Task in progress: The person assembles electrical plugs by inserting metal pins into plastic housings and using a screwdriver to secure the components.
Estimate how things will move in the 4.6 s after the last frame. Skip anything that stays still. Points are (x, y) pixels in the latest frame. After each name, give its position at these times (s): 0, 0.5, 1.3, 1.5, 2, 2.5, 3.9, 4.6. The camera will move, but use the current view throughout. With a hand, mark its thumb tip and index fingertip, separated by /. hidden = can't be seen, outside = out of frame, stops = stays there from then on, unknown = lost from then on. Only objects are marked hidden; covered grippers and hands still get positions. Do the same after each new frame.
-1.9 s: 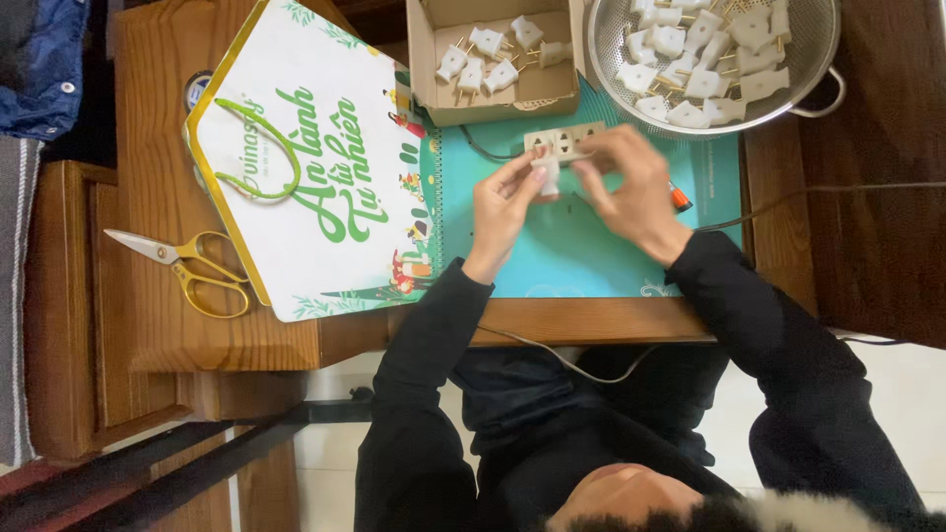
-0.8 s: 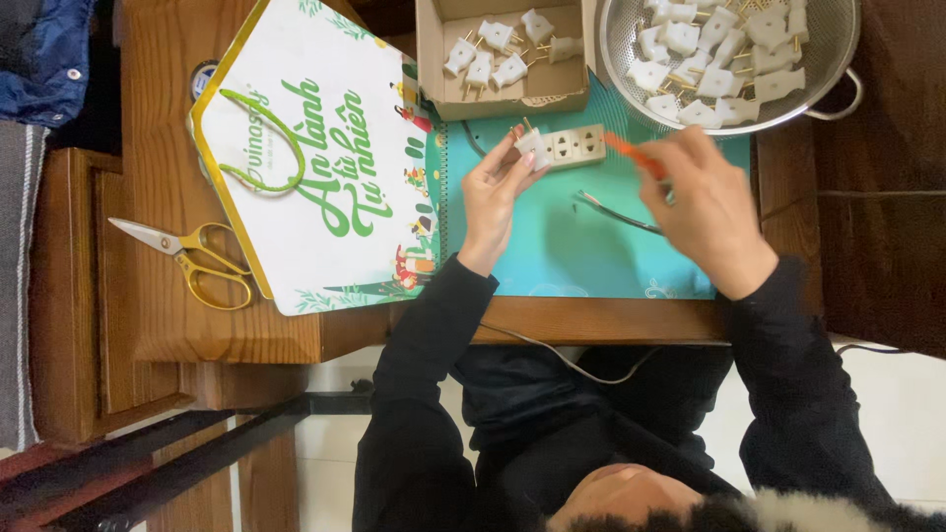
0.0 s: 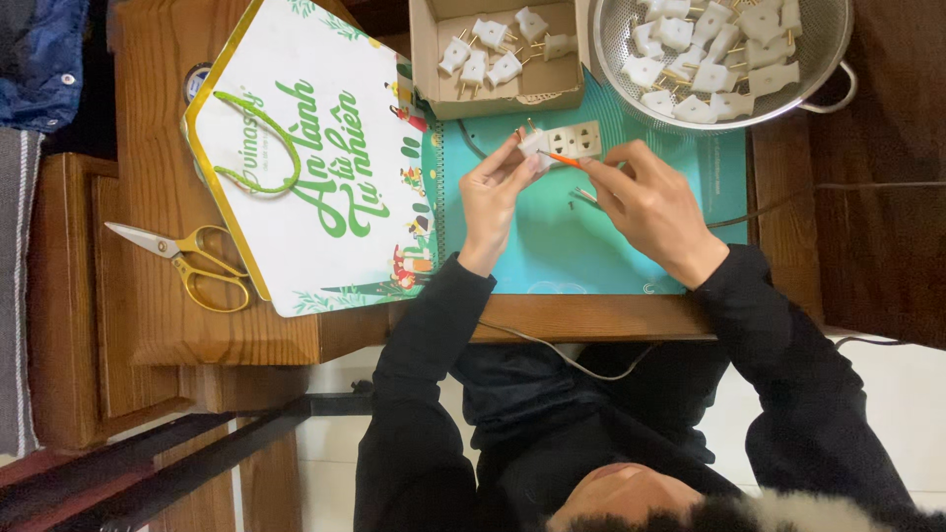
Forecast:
white two-pin plug: (535, 149) (532, 147) (524, 158) (521, 150) (521, 149) (526, 178) (558, 205) (558, 204)
orange screwdriver: (579, 164) (584, 167) (612, 156) (636, 158) (652, 180) stops
left hand: (538, 162)/(518, 135) (535, 160)/(517, 134) (525, 158)/(514, 136) (524, 158)/(510, 131) (520, 155)/(513, 125) (525, 185)/(524, 151) (557, 212)/(559, 191) (560, 209)/(562, 190)
right hand: (603, 178)/(590, 174) (591, 173)/(581, 165) (613, 156)/(604, 144) (634, 160)/(636, 154) (609, 189)/(617, 188) (574, 212)/(584, 211) (572, 197)/(571, 194) (570, 197)/(571, 192)

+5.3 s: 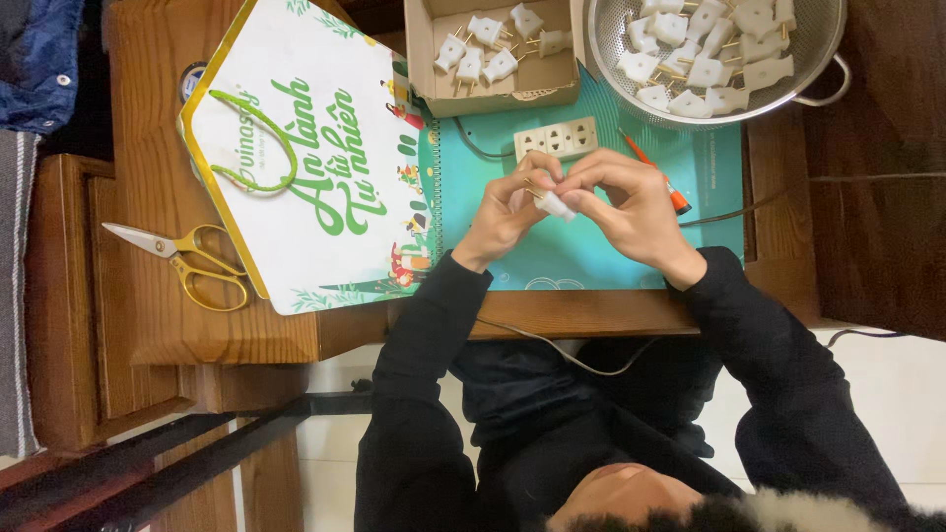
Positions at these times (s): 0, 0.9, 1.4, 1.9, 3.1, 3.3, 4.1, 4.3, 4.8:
white two-pin plug: (554, 205) (545, 184) (534, 202) (539, 215) (545, 228) (547, 229) (567, 214) (573, 211) (575, 210)
orange screwdriver: (653, 170) (653, 170) (643, 161) (643, 185) (585, 146) (580, 148) (591, 154) (605, 146) (602, 138)
left hand: (554, 206)/(552, 188) (549, 189)/(551, 166) (544, 207)/(549, 212) (548, 219)/(542, 229) (558, 219)/(551, 236) (560, 220)/(552, 234) (559, 205)/(565, 219) (562, 204)/(572, 215) (556, 204)/(570, 214)
right hand: (564, 197)/(563, 196) (567, 196)/(562, 190) (652, 192)/(668, 172) (657, 197)/(665, 180) (607, 133)/(614, 141) (607, 146)/(611, 147) (627, 113)/(606, 88) (606, 110)/(624, 87) (625, 97)/(606, 78)

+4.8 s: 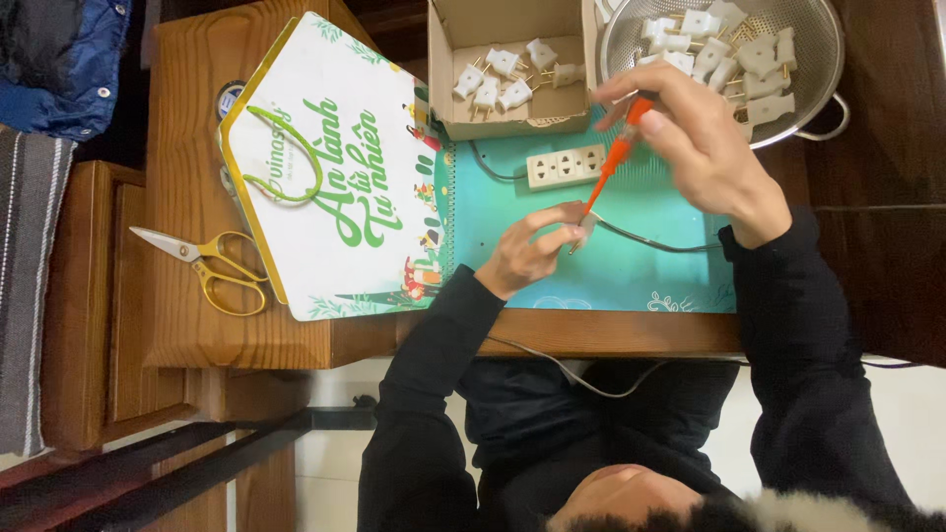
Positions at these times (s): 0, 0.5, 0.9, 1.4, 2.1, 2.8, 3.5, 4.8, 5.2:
white two-pin plug: (582, 229) (581, 231) (584, 241) (580, 240) (571, 223) (531, 174) (513, 144) (574, 113) (574, 113)
orange screwdriver: (618, 152) (619, 153) (614, 163) (617, 163) (619, 153) (653, 108) (552, 226) (635, 264) (635, 264)
left hand: (565, 223)/(578, 233) (567, 229)/(577, 236) (561, 236)/(579, 245) (569, 236)/(579, 242) (562, 222)/(572, 229) (526, 187)/(524, 171) (516, 153)/(497, 127) (500, 100)/(530, 50) (597, 138)/(608, 97)
right hand: (633, 124)/(615, 107) (627, 129)/(613, 102) (617, 146)/(607, 111) (616, 158)/(610, 115) (605, 150)/(603, 102) (635, 110)/(656, 43) (551, 245)/(534, 212) (554, 216)/(556, 197) (616, 83)/(579, 124)

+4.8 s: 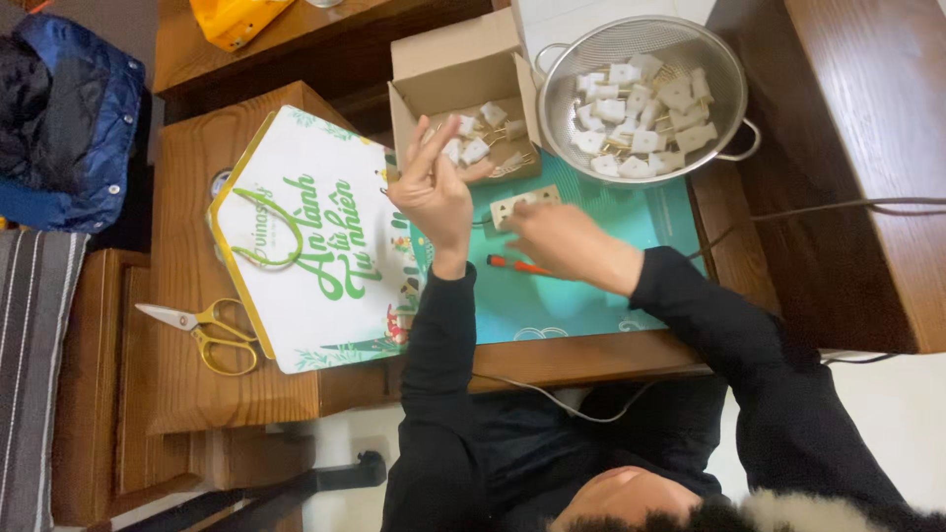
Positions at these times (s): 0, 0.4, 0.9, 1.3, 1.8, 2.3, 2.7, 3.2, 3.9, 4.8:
left hand: (444, 158)/(459, 117) (525, 181)/(527, 147) (529, 147)/(486, 249) (550, 231)/(537, 232) (576, 248)/(564, 205) (489, 222)/(507, 229) (477, 181)/(503, 180) (468, 205)/(481, 240) (607, 208)/(636, 143) (518, 123)/(575, 41)
right hand: (518, 251)/(517, 234) (532, 136)/(508, 171) (592, 189)/(592, 192) (599, 196)/(554, 226) (581, 130)/(539, 162) (599, 136)/(597, 90) (598, 168)/(610, 157) (561, 209)/(560, 238) (526, 186)/(476, 180) (527, 121)/(424, 126)

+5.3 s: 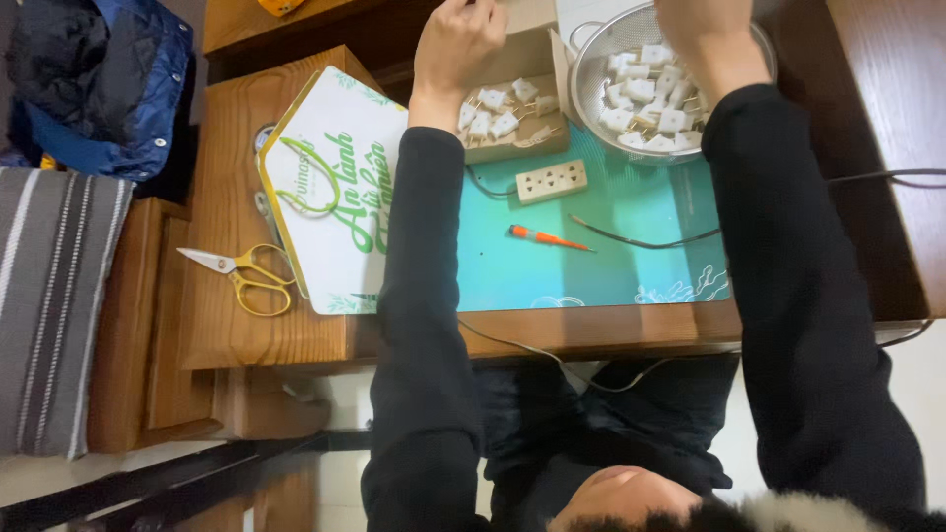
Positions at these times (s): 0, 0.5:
left hand: outside/(499, 19) (500, 65)/(537, 75)

